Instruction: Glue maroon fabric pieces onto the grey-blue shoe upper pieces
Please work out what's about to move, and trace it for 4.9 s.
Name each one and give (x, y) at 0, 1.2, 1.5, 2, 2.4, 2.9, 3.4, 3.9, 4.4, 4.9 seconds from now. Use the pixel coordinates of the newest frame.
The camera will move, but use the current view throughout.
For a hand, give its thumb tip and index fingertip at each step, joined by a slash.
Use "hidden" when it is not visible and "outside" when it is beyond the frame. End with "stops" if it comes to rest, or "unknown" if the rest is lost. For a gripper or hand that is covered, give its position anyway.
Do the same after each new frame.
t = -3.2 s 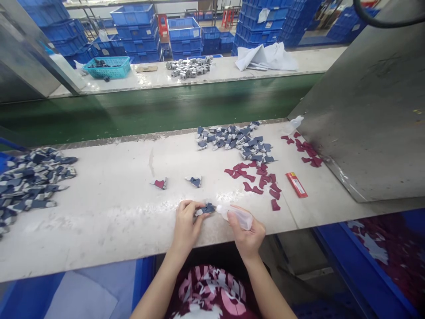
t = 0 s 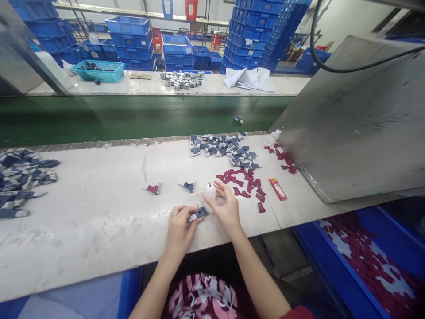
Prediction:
grey-blue shoe upper piece: (200, 214) (210, 223) (213, 226) (222, 234) (229, 238) (231, 239) (229, 231) (219, 243) (215, 243) (154, 221)
maroon fabric piece: hidden (212, 227) (214, 230) (227, 238) (226, 238) (226, 238) (226, 238) (222, 243) (218, 244) (155, 222)
left hand: (198, 216)/(198, 212) (208, 229)/(208, 218) (214, 235)/(213, 221) (227, 238)/(221, 229) (233, 246)/(229, 234) (235, 246)/(233, 235) (217, 241)/(231, 227) (222, 249)/(228, 234) (217, 249)/(217, 238) (154, 220)/(157, 218)
right hand: (205, 198)/(215, 183) (217, 226)/(220, 225) (219, 226)/(220, 226) (228, 233)/(225, 223) (233, 238)/(229, 232) (235, 236)/(228, 229) (228, 231)/(221, 226) (227, 240)/(222, 247) (225, 242)/(218, 252) (199, 227)/(199, 230)

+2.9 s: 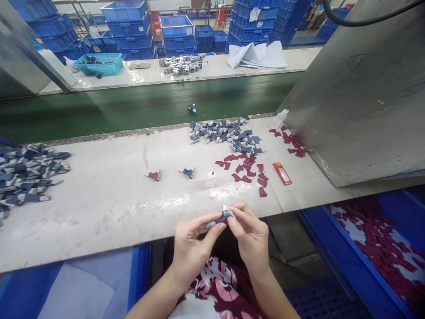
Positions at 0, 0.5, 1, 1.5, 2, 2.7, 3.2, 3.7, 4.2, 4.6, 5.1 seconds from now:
clear plastic glue bottle: (211, 178) (211, 178) (211, 178) (211, 178) (211, 178) (213, 181) (224, 199) (233, 203) (230, 204) (230, 202) (233, 205)
grey-blue shoe upper piece: (221, 217) (220, 211) (211, 222) (207, 221) (155, 205) hidden hidden (124, 184) stops
grey-blue shoe upper piece: (192, 108) (192, 108) (192, 108) (192, 108) (192, 108) (140, 112) (152, 142) (201, 198) stops
maroon fabric piece: (217, 216) (216, 217) (213, 221) (211, 222) (156, 205) hidden hidden (121, 183) stops
left hand: (226, 224)/(225, 215) (210, 220)/(222, 207) (212, 227)/(219, 214) (208, 227)/(210, 218) (153, 203)/(157, 202) (148, 117)/(140, 111) (155, 145)/(154, 144) (204, 204)/(202, 199) stops
right hand: (227, 216)/(220, 209) (220, 211)/(214, 207) (220, 220)/(213, 225) (218, 222)/(209, 230) (194, 209)/(193, 211) (205, 192)/(204, 182) (216, 198)/(223, 193) (224, 197)/(224, 197) (222, 199)/(222, 199) (222, 198)/(222, 198) (227, 199)/(225, 200)

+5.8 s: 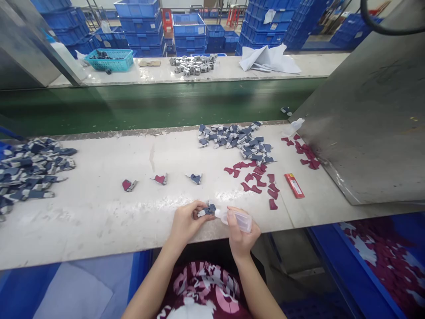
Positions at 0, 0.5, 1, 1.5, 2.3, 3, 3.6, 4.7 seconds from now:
clear plastic glue bottle: (236, 219) (236, 219) (242, 221) (245, 202) (197, 196) stops
grey-blue shoe upper piece: (207, 210) (207, 210) (208, 211) (207, 210) (206, 211) (202, 213) (210, 221) (229, 240)
maroon fabric piece: (228, 170) (228, 170) (228, 170) (228, 170) (227, 170) (213, 207) (211, 215) hidden
left hand: (214, 216)/(207, 211) (213, 217)/(208, 210) (214, 217)/(208, 210) (213, 215)/(207, 210) (209, 214)/(207, 210) (204, 213)/(203, 204) (215, 223)/(210, 211) (225, 241)/(230, 232)
right hand: (228, 212)/(226, 211) (228, 212)/(225, 211) (236, 212)/(232, 214) (240, 202)/(250, 200) (228, 172)/(225, 171) (216, 208)/(215, 200) (216, 218)/(214, 217) (238, 240)/(228, 225)

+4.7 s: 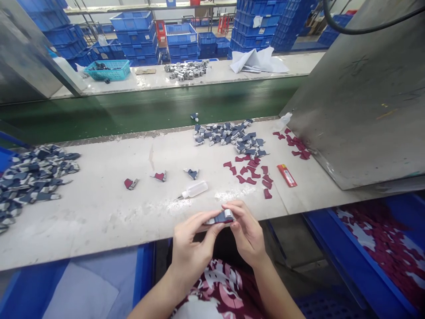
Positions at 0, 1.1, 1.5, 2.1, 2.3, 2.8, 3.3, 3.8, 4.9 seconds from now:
grey-blue shoe upper piece: (221, 217) (219, 208) (220, 209) (221, 220) (220, 221) (218, 220) (216, 217) (148, 209) (132, 203)
grey-blue shoe upper piece: (195, 117) (195, 117) (195, 117) (195, 117) (195, 117) (195, 117) (195, 117) (195, 117) (118, 125)
maroon fabric piece: hidden (218, 212) (221, 212) hidden hidden hidden hidden (150, 211) (131, 204)
left hand: (220, 222)/(224, 213) (219, 211)/(216, 205) (221, 214)/(217, 208) (222, 223)/(225, 217) (221, 223)/(224, 217) (219, 223)/(220, 217) (216, 219)/(218, 215) (144, 210)/(149, 206) (119, 120)/(120, 123)
right hand: (232, 221)/(222, 208) (220, 219)/(219, 196) (223, 214)/(217, 202) (231, 218)/(219, 211) (229, 218)/(217, 211) (226, 217)/(217, 209) (224, 215)/(216, 209) (199, 208)/(194, 194) unknown

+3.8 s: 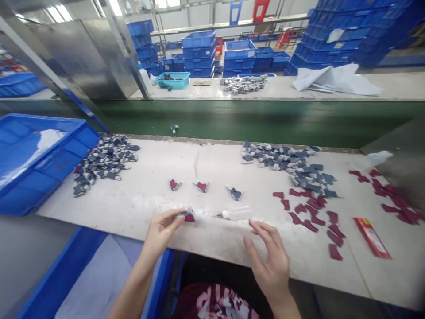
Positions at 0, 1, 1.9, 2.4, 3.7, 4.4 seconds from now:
clear plastic glue bottle: (237, 214) hidden (293, 257) (287, 252) (293, 260) (300, 266)
grey-blue shoe upper piece: (187, 215) (172, 203) stops
grey-blue shoe upper piece: (174, 129) (175, 127) (247, 229) (247, 228) (249, 226) (247, 223)
maroon fabric piece: (189, 218) (171, 203) stops
left hand: (186, 216)/(189, 213) (177, 123)/(176, 125) (239, 231)/(244, 228) (240, 231)/(245, 228) (237, 234)/(248, 230) (236, 230)/(245, 227)

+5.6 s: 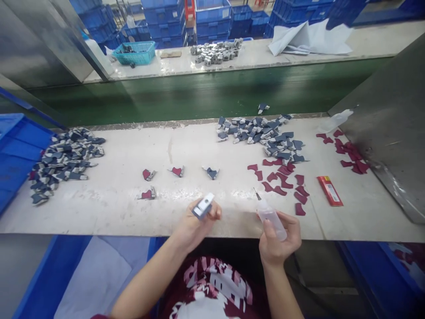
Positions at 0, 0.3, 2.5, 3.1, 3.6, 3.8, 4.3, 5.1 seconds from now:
clear plastic glue bottle: (271, 219) (270, 221) (254, 193) (254, 191) (254, 192) (263, 198) (284, 202) (257, 212)
grey-blue shoe upper piece: (203, 206) (211, 200) (115, 161) stops
grey-blue shoe upper piece: (263, 108) (263, 108) (244, 162) (223, 200) (223, 202) (224, 203) (228, 217) (220, 203)
left hand: (212, 214)/(221, 216) (215, 215)/(226, 213) (240, 158)/(234, 161) (222, 202)/(225, 177) (219, 202)/(224, 189) (222, 191)/(225, 198) (223, 216)/(229, 223) (222, 206)/(220, 202)
right hand: (264, 218)/(271, 215) (263, 218)/(270, 214) (243, 191)/(248, 183) (246, 196)/(250, 186) (244, 197)/(254, 187) (256, 202)/(262, 192) (286, 204)/(276, 194) (247, 207)/(249, 207)

